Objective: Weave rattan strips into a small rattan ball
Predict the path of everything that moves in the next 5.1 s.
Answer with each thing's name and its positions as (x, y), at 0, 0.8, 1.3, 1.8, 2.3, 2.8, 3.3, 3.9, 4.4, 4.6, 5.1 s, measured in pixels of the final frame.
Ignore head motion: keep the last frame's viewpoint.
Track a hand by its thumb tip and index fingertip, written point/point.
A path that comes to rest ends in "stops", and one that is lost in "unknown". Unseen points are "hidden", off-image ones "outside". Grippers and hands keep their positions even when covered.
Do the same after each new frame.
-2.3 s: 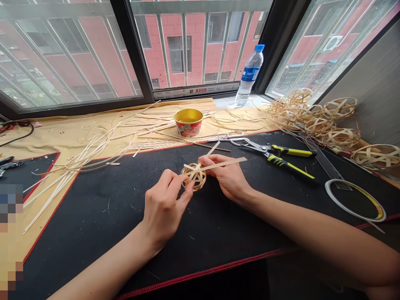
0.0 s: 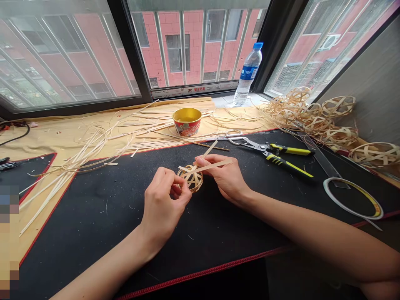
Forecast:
small woven rattan ball with loose strip ends: (191, 178) (192, 182) (193, 187) (191, 191) (193, 181) (192, 183) (191, 184) (188, 179) (189, 176) (187, 175) (184, 170)
left hand: (185, 183)/(186, 188) (194, 186)/(193, 179) (200, 200)/(202, 192) (199, 186)/(196, 194) (198, 192)/(199, 197) (200, 193)/(199, 201) (198, 191)/(197, 199) (194, 193)/(200, 199) (191, 189)/(205, 192) (189, 191)/(204, 198) (186, 184)/(196, 189)
right hand: (195, 160)/(195, 162) (195, 161)/(194, 161) (193, 165)/(193, 166) (192, 171)/(190, 169) (195, 172)/(193, 168) (194, 175)/(194, 172) (191, 175)/(194, 175) (196, 173)/(195, 170) (200, 174)/(200, 176) (202, 179)/(203, 179) (205, 162)/(204, 174)

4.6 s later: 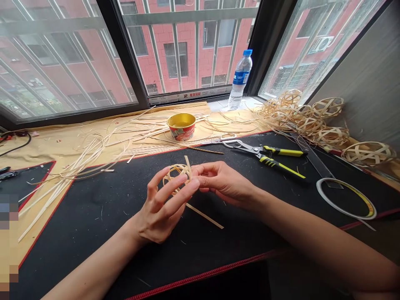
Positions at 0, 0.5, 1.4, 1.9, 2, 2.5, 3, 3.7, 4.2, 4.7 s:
left hand: (181, 196)/(194, 203) (178, 189)/(186, 194) (180, 195)/(188, 197) (182, 200)/(191, 204) (182, 200)/(192, 203) (184, 194)/(188, 198) (179, 185)/(179, 190) (175, 180)/(177, 180) (174, 176)/(182, 174) (170, 173)/(175, 174)
right hand: (190, 185)/(193, 185) (192, 169)/(193, 180) (190, 187)/(185, 160) (190, 184)/(177, 162) (190, 183)/(177, 164) (192, 170)/(178, 158) (189, 201)/(177, 162) (185, 200)/(179, 163) (184, 198)/(176, 166) (188, 201)/(178, 167)

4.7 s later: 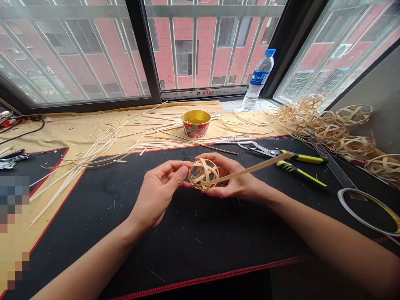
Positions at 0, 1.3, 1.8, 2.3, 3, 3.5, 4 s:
small woven rattan ball with loose strip ends: (204, 175) (200, 189) (199, 193) (197, 195) (201, 183) (198, 188) (197, 189)
left hand: (192, 166)/(194, 167) (196, 173)/(193, 164) (199, 181)/(195, 170) (201, 182)/(193, 171) (196, 177)/(193, 171) (194, 178)/(195, 177) (192, 180)/(193, 179)
right hand: (207, 197)/(196, 162) (205, 205)/(190, 173) (204, 206)/(189, 180) (202, 210)/(189, 179) (204, 207)/(195, 170) (201, 174)/(195, 175) (200, 176)/(197, 177)

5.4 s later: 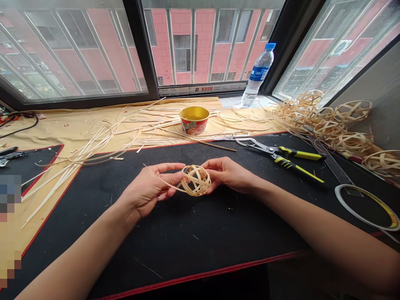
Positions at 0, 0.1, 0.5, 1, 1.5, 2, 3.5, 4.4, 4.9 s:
left hand: (190, 174)/(186, 167) (191, 174)/(186, 167) (194, 176)/(188, 166) (198, 181)/(191, 161) (196, 180)/(195, 161) (196, 176)/(193, 159) (199, 181)/(196, 164) (198, 184)/(199, 165) (198, 178)/(197, 165)
right hand: (197, 174)/(198, 177) (198, 174)/(197, 176) (198, 173)/(199, 176) (202, 169)/(200, 173) (205, 165)/(200, 168) (205, 161)/(204, 168) (208, 163)/(205, 166) (209, 164)/(207, 168) (211, 168)/(208, 170)

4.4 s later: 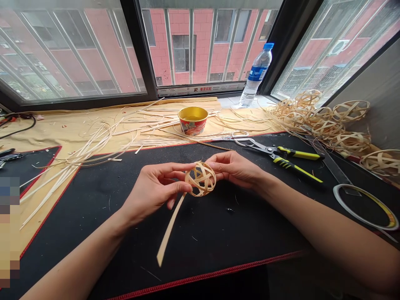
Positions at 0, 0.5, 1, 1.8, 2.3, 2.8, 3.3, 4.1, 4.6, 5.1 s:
small woven rattan ball with loose strip ends: (201, 179) (201, 180) (200, 175) (195, 179) (195, 177) (196, 175) (200, 174) (203, 185) (202, 185) (200, 165)
left hand: (197, 185)/(197, 166) (197, 180)/(195, 166) (197, 176)/(195, 165) (189, 176)/(193, 166) (188, 177)/(196, 165) (190, 175)/(193, 164) (183, 168)/(188, 157) (189, 197)/(199, 200) (193, 200)/(204, 190) (190, 174)/(184, 171)
right hand: (208, 165)/(206, 169) (209, 169)/(206, 171) (208, 167)/(205, 169) (203, 169)/(203, 171) (202, 169)/(202, 171) (202, 167)/(203, 170) (206, 166)/(206, 169) (207, 179)/(205, 180) (206, 179)/(204, 179) (205, 163)/(206, 164)

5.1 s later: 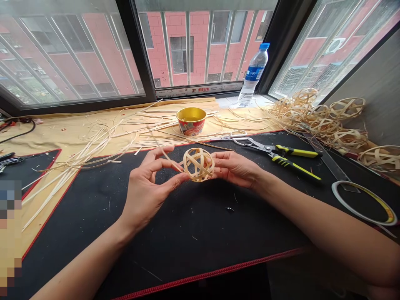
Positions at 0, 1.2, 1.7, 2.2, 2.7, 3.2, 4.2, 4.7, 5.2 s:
small woven rattan ball with loose strip ends: (199, 165) (195, 165) (205, 163) (199, 171) (198, 169) (195, 180) (194, 176) (190, 174) (189, 173)
left hand: (189, 174)/(183, 171) (187, 167)/(188, 172) (196, 180)/(198, 167) (186, 175)/(188, 177) (188, 173)/(187, 173) (195, 178)/(197, 185) (199, 188)/(196, 198) (192, 190)/(197, 194) (193, 189)/(195, 195)
right hand: (204, 163)/(205, 164) (204, 163)/(204, 165) (216, 154)/(212, 155) (210, 161)/(207, 161) (209, 161)/(206, 162) (207, 170)/(204, 171) (209, 175)/(196, 160) (212, 182)/(208, 172) (209, 178)/(206, 175)

